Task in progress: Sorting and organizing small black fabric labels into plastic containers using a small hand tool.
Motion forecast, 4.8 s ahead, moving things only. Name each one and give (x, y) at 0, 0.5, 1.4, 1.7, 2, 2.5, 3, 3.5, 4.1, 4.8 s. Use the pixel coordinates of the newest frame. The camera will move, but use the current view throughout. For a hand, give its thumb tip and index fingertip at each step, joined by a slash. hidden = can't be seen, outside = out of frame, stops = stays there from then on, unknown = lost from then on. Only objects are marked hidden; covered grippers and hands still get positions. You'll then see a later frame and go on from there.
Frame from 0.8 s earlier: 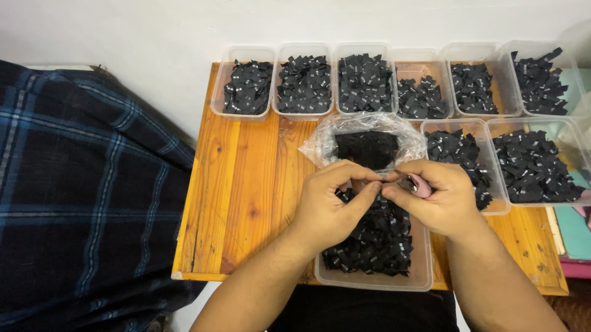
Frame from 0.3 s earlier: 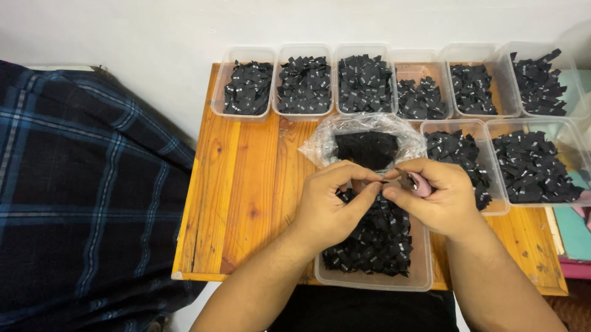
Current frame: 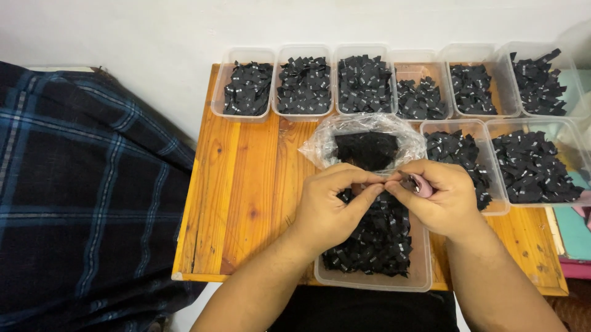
pink-handled thread snips: (418, 185) (418, 186) (405, 172) (400, 170) (397, 174) stops
small black fabric label: (384, 183) (383, 183) (369, 170) (361, 163) (362, 164) stops
left hand: (382, 185)/(385, 180) (383, 186)/(386, 180) (364, 173)/(368, 166) (359, 166)/(361, 161) stops
right hand: (388, 183)/(392, 179) (387, 186)/(393, 182) (406, 171)/(389, 172) (395, 170)/(390, 171) (391, 175)/(387, 175) stops

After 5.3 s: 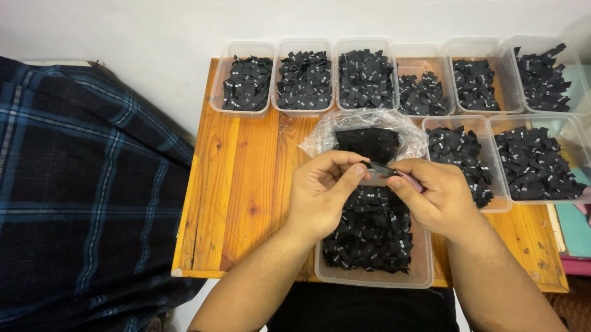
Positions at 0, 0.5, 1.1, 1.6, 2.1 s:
pink-handled thread snips: (399, 173) (402, 171) (437, 167) (453, 173) (473, 180)
left hand: (364, 165)/(366, 158) (362, 165)/(364, 158) (350, 161)/(361, 153) (351, 162)/(362, 154) (362, 168)/(365, 158)
right hand: (391, 173)/(388, 174) (394, 168)/(390, 172) (420, 167)/(433, 166) outside (402, 169)/(427, 172)

